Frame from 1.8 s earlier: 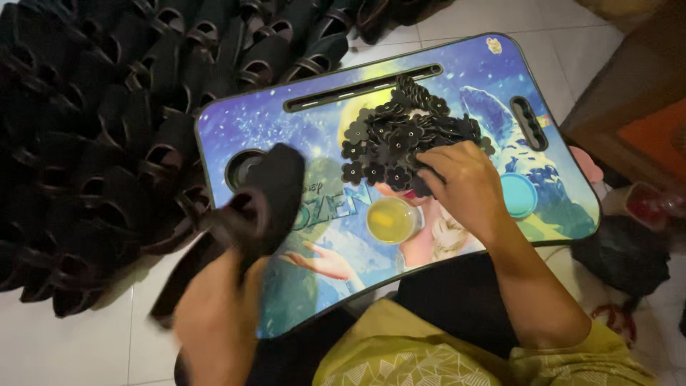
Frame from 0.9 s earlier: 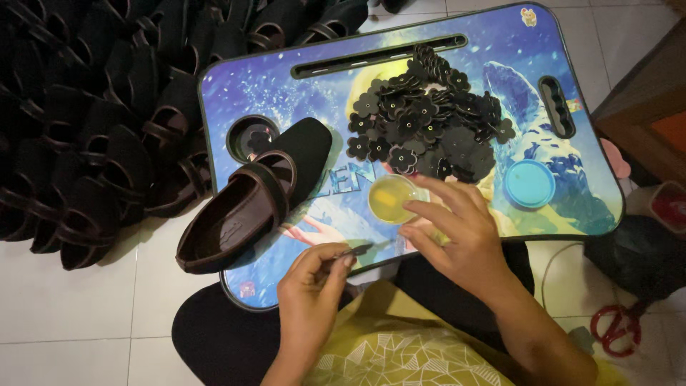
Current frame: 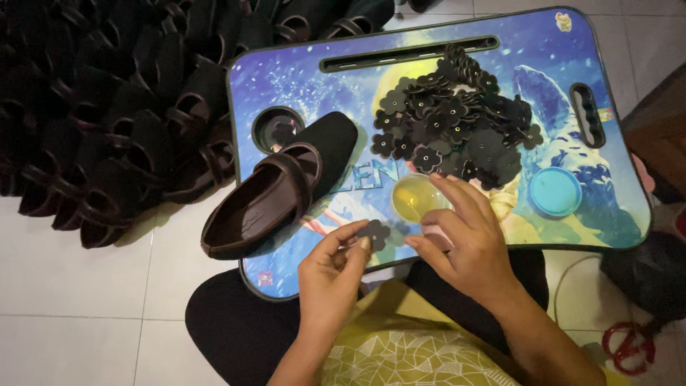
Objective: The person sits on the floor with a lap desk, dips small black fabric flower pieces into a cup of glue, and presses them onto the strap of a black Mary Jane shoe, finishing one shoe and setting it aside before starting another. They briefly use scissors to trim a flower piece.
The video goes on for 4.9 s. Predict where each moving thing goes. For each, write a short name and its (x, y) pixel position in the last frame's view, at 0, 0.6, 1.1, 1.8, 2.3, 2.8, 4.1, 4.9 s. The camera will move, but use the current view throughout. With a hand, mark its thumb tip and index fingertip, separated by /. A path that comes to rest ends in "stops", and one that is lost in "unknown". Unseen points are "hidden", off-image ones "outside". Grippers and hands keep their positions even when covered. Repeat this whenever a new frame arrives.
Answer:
black Mary Jane shoe: (281, 187) (281, 187) (281, 187) (281, 187) (281, 187) (281, 187) (288, 219) (271, 221)
black fabric flower: (374, 235) (390, 244) (385, 249) (382, 248) (377, 252) (385, 268) (295, 258) (272, 272)
left hand: (365, 245)/(365, 226) (376, 258)/(370, 224) (372, 261)/(361, 221) (367, 258)/(358, 220) (363, 260)/(354, 221) (367, 273)/(365, 230) (237, 247)/(268, 246) (271, 285)/(264, 275)
right hand: (411, 240)/(427, 223) (415, 267)/(393, 246) (416, 263)/(395, 245) (414, 270)/(392, 251) (415, 262)/(395, 248) (400, 254)/(397, 231) (318, 256)/(322, 223) (300, 274)/(309, 249)

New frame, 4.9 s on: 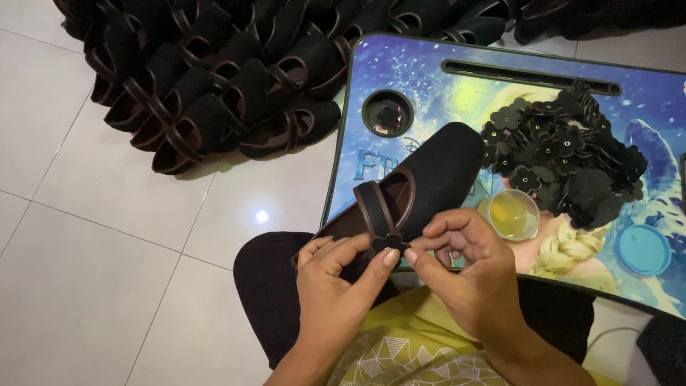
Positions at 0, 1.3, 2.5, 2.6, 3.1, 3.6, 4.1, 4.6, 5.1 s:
black Mary Jane shoe: (391, 198) (404, 209) (413, 176) (417, 167) (413, 154) (423, 162) (417, 171) stops
black fabric flower: (390, 246) (397, 251) (426, 155) (442, 144) hidden hidden hidden hidden hidden
black fabric flower: hidden hidden hidden hidden hidden hidden hidden (587, 255) (502, 277)
left hand: (395, 257)/(381, 246) (401, 255)/(382, 263) (449, 188)/(427, 160) (474, 160)/(433, 139) (487, 161)/(411, 134) (474, 243)/(453, 197) (439, 269)/(440, 223) (590, 273)/(575, 241) (498, 281)/(501, 262)
right hand: (414, 256)/(431, 234) (418, 260)/(447, 228) (581, 177)/(619, 133) (572, 170)/(611, 120) (591, 174)/(616, 144) (574, 188)/(631, 131) (578, 223)/(630, 175) (594, 268)/(617, 220) (518, 252)/(536, 223)

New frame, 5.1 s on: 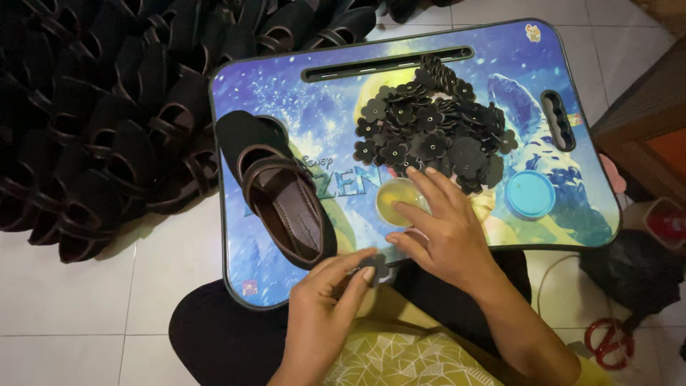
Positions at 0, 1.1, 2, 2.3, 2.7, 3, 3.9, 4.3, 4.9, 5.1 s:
black Mary Jane shoe: (274, 190) (274, 190) (274, 190) (274, 190) (274, 190) (274, 190) (270, 193) (253, 239) (258, 268) (256, 269)
black fabric flower: (374, 269) (378, 253) (374, 257) (378, 254) (378, 256) (379, 269) (368, 237) (328, 269) (277, 280) (275, 281)
left hand: (370, 275)/(371, 254) (361, 262)/(350, 223) (356, 264)/(347, 224) (358, 263)/(350, 224) (358, 264)/(352, 225) (355, 270)/(354, 232) (241, 220)/(241, 173) (270, 269)/(242, 253) (267, 320)/(250, 281) (270, 310)/(255, 284)
right hand: (392, 237)/(398, 205) (428, 279)/(402, 268) (401, 279)/(382, 261) (397, 278)/(378, 262) (397, 280)/(379, 263) (411, 258)/(412, 238) (386, 242)/(392, 198) (345, 271)/(345, 217) (297, 279)/(287, 232) (300, 277)/(291, 232)

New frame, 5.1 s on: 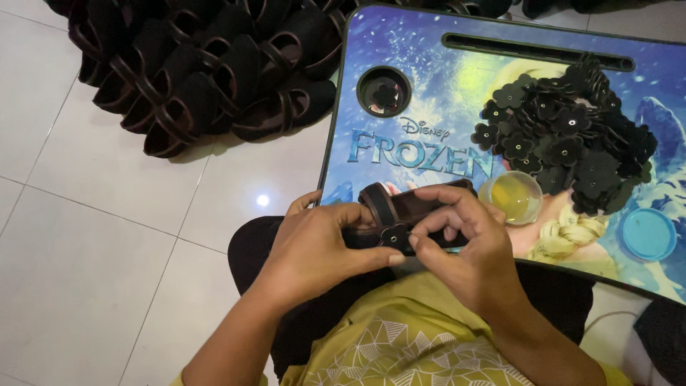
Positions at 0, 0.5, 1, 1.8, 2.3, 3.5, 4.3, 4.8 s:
black Mary Jane shoe: (381, 220) (386, 219) (382, 222) (388, 238) (382, 209) (372, 211) (385, 213) (385, 213)
black fabric flower: hidden hidden hidden (375, 205) (369, 175) (359, 185) (368, 179) (368, 179)
black fabric flower: (394, 238) (397, 240) (396, 245) (401, 273) hidden hidden (389, 247) (389, 247)
black fabric flower: hidden hidden hidden hidden hidden (648, 205) (603, 246) (509, 266)
left hand: (396, 264)/(373, 235) (398, 251)/(373, 244) (396, 254)/(375, 243) (398, 278)/(378, 277) (391, 241)/(375, 240) (380, 243)/(363, 234) (506, 285)/(513, 276) (496, 272)/(505, 261)
right hand: (416, 243)/(420, 196) (417, 249)/(419, 199) (413, 256)/(415, 205) (418, 279)/(421, 230) (429, 258)/(450, 213) (623, 212)/outside (610, 274)/(609, 286) (534, 253)/(556, 234)

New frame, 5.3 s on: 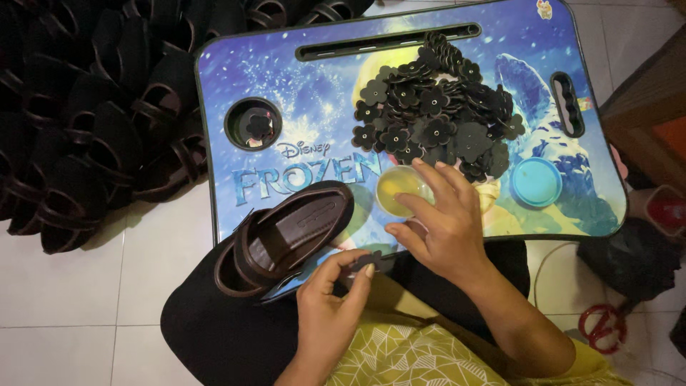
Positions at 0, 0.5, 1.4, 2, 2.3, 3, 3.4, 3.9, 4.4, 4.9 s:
left hand: (368, 269)/(363, 255) (356, 264)/(352, 238) (363, 275)/(352, 230) (357, 270)/(349, 229) (352, 268)/(343, 228) (352, 270)/(341, 231) (349, 268)/(338, 226) (358, 273)/(345, 230) (353, 273)/(341, 230) (352, 273)/(341, 229)
right hand: (388, 228)/(401, 195) (397, 247)/(412, 217) (403, 277)/(377, 259) (402, 281)/(378, 263) (422, 255)/(403, 239) (387, 228)/(408, 213) (404, 255)/(423, 245) (393, 277)/(370, 261) (394, 271)/(373, 256) (391, 273)/(369, 254)

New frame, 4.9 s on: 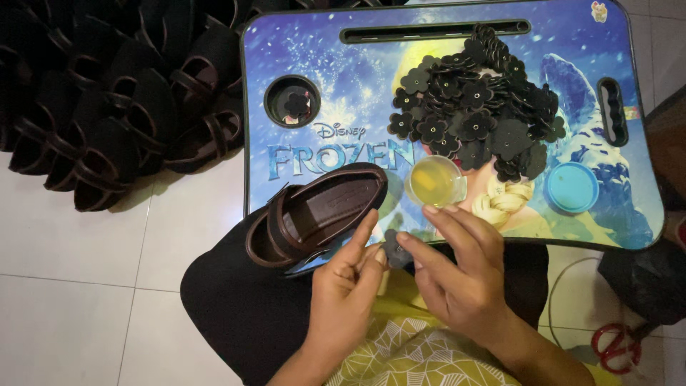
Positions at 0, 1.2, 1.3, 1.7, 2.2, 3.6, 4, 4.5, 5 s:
black fabric flower: (281, 191) (281, 191) (281, 191) (278, 183) (276, 174) (281, 184) (282, 184) (282, 185) (286, 196)
black fabric flower: (314, 255) (314, 255) (314, 255) (304, 249) (309, 234) (312, 250) (313, 250) (317, 250) hidden
black fabric flower: (397, 249) (351, 267) (334, 252) (286, 243) (281, 217) (289, 241) (289, 242) (288, 244) (290, 255)
left hand: (381, 256)/(373, 213) (300, 280)/(305, 264) (268, 271)/(262, 251) (248, 233)/(241, 192) (262, 217)/(229, 166) (284, 251)/(225, 191) (282, 249)/(228, 190) (298, 250)/(241, 188) (298, 260)/(251, 203)
right hand: (422, 260)/(404, 237) (372, 257)/(375, 209) (355, 251)/(349, 193) (301, 236)/(277, 173) (292, 211)/(265, 150) (306, 239)/(294, 184) (305, 235)/(296, 181) (346, 233)/(342, 176) (455, 241)/(465, 190)

